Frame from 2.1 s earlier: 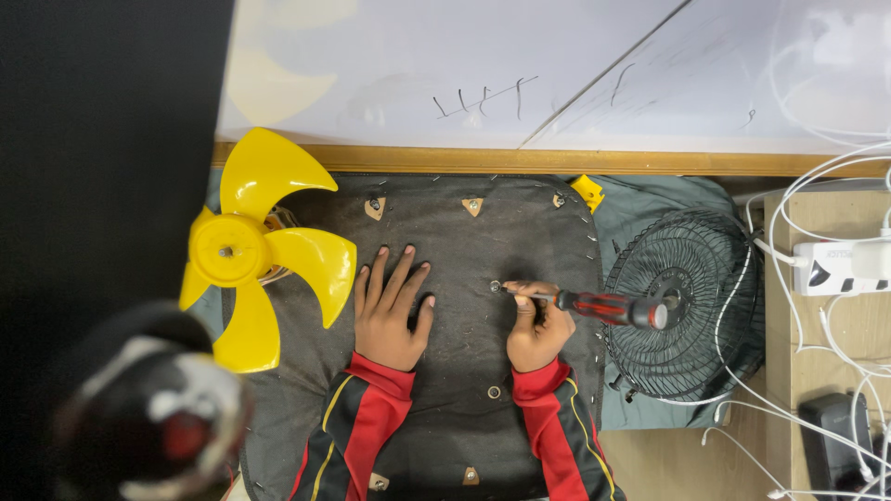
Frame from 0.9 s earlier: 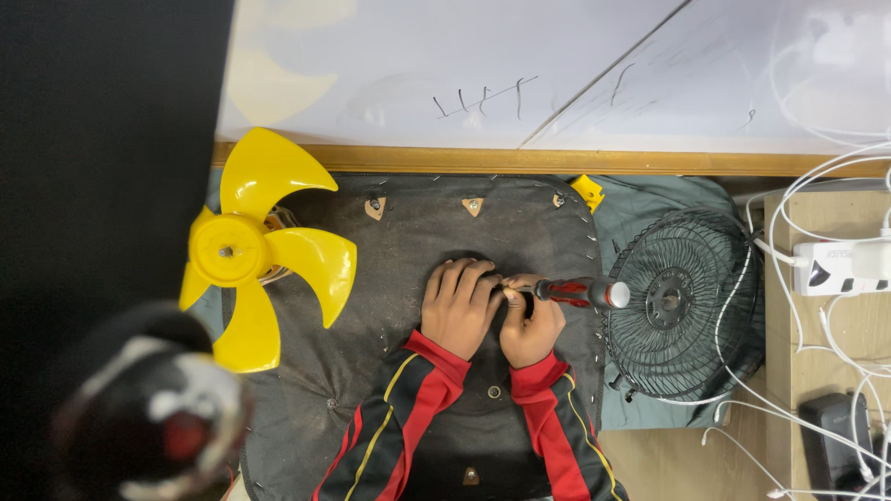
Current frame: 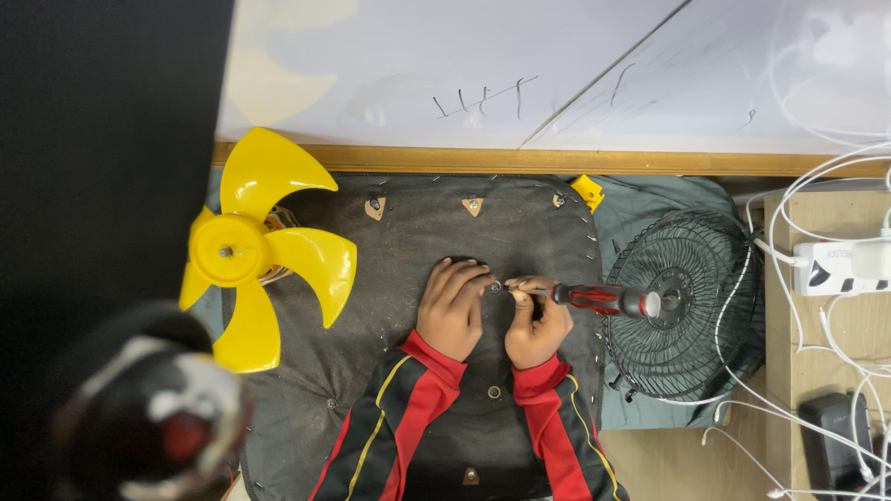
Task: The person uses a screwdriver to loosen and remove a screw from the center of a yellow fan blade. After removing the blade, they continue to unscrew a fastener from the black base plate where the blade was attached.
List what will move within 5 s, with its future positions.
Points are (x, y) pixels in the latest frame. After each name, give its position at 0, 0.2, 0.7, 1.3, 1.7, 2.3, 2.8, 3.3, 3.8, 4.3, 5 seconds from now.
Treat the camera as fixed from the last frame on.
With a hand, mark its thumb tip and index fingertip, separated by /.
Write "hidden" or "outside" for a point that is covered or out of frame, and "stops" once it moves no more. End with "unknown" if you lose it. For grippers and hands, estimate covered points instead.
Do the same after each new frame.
red and black screwdriver: (588, 298) (565, 294) (574, 289) (536, 308) (547, 305) (542, 281) (552, 279) (554, 270) (534, 293) (545, 282) (544, 295)
left hand: (475, 287)/(487, 276) (471, 283)/(483, 270) (482, 286)/(486, 277) (481, 289)/(487, 277) (485, 293)/(489, 280) (488, 291)/(486, 285) (490, 292)/(487, 284) (467, 309)/(455, 252) (472, 308)/(452, 246) stops
right hand: (521, 285)/(523, 284) (513, 286)/(511, 285) (513, 285)/(513, 284) (505, 290)/(502, 288) (504, 286)/(503, 288) (497, 285)/(506, 277) (506, 282)/(509, 282) (504, 281)/(510, 273) (491, 282)/(504, 262) (498, 284)/(503, 281) (501, 286)/(504, 283)

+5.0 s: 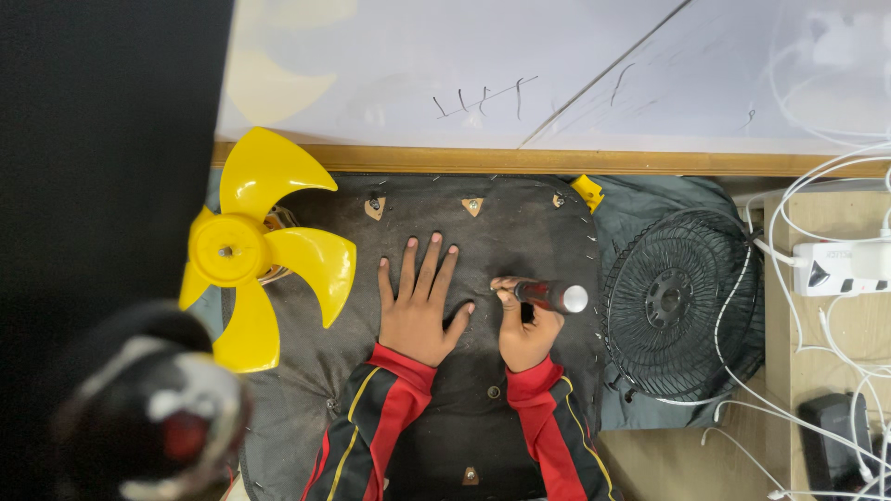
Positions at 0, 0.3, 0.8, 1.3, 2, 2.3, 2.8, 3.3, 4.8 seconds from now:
red and black screwdriver: (546, 295) (529, 283) (539, 289) (544, 280) (517, 296) (482, 331) (552, 274) (545, 280) (555, 257)
right hand: (502, 287)/(505, 283) (500, 290)/(501, 282) (494, 287)/(495, 276) (495, 285)/(499, 281) (484, 287)/(498, 288) (495, 291)/(490, 285) (505, 285)/(497, 278) stops

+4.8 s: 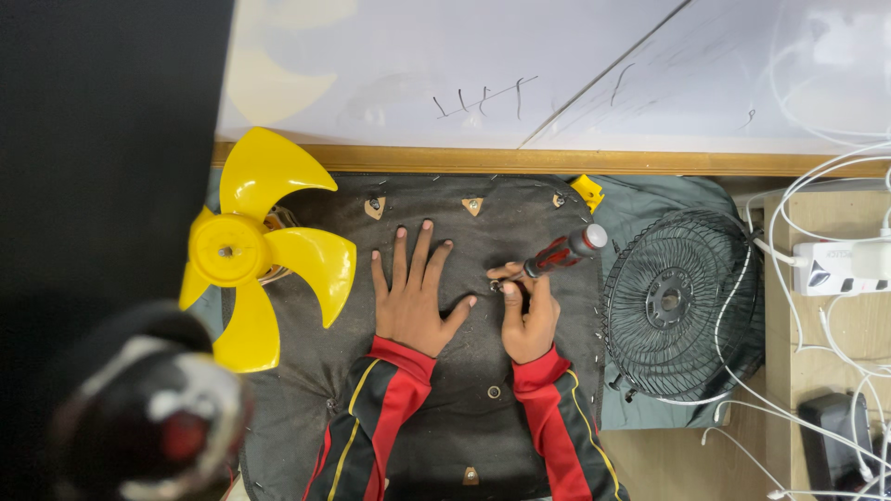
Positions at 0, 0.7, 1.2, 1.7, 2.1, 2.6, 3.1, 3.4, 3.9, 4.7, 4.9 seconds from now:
red and black screwdriver: (555, 256) (556, 275) (534, 278) (533, 258) (524, 259) (552, 273) (531, 284) (554, 277) (538, 259) (533, 288) (533, 273)
right hand: (507, 281)/(511, 268) (495, 283)/(510, 278) (492, 288)/(501, 281) (499, 283)/(501, 275) (496, 284)/(499, 276) (503, 280)/(503, 277) (490, 287)/(504, 279) (500, 288)/(498, 278) (501, 284)/(499, 280) (493, 287)/(499, 282) (502, 284)/(495, 280)

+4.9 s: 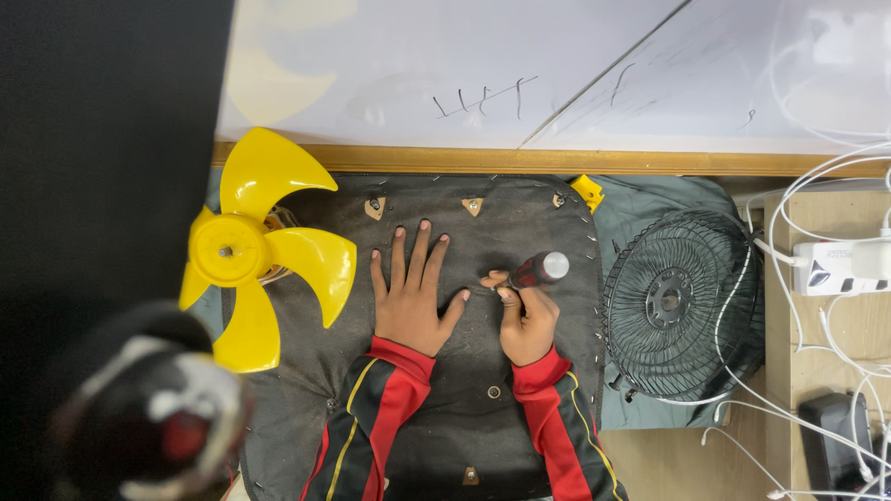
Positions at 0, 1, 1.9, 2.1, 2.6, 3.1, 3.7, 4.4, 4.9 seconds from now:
red and black screwdriver: (533, 273) (592, 288) (559, 294) (559, 295) (533, 298) (545, 279) (536, 287) (553, 302) (521, 277)
right hand: (502, 284)/(495, 280) (519, 283)/(523, 278) (507, 285)/(507, 285) (508, 286)/(506, 286) (497, 286)/(500, 286) (503, 285)/(504, 280) stops

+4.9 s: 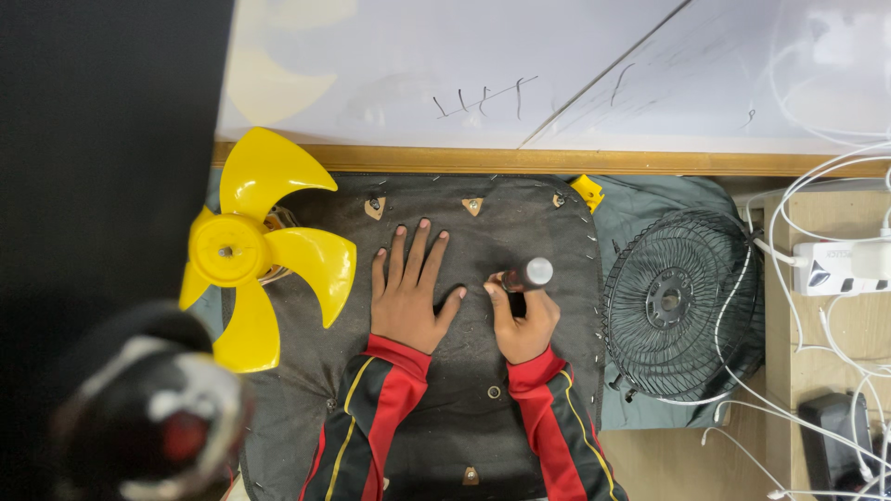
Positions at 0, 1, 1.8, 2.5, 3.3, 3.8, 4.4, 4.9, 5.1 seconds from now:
red and black screwdriver: (522, 277) (545, 278) (522, 261) (525, 286) (562, 300) (547, 299) (541, 325) (550, 321) (560, 322)

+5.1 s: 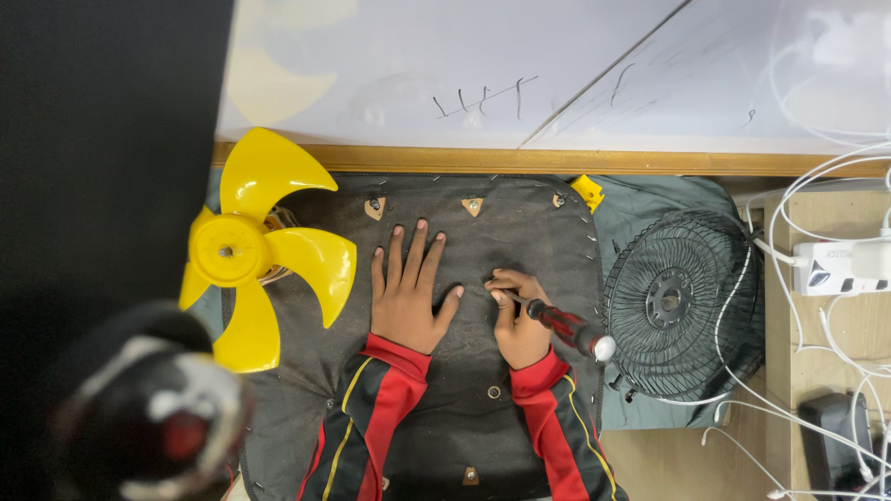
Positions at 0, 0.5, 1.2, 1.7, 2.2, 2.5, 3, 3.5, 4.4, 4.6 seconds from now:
red and black screwdriver: (560, 321) (562, 285) (520, 271) (532, 280) (553, 284) (543, 289) (484, 279) (524, 269) (562, 289) (565, 290)

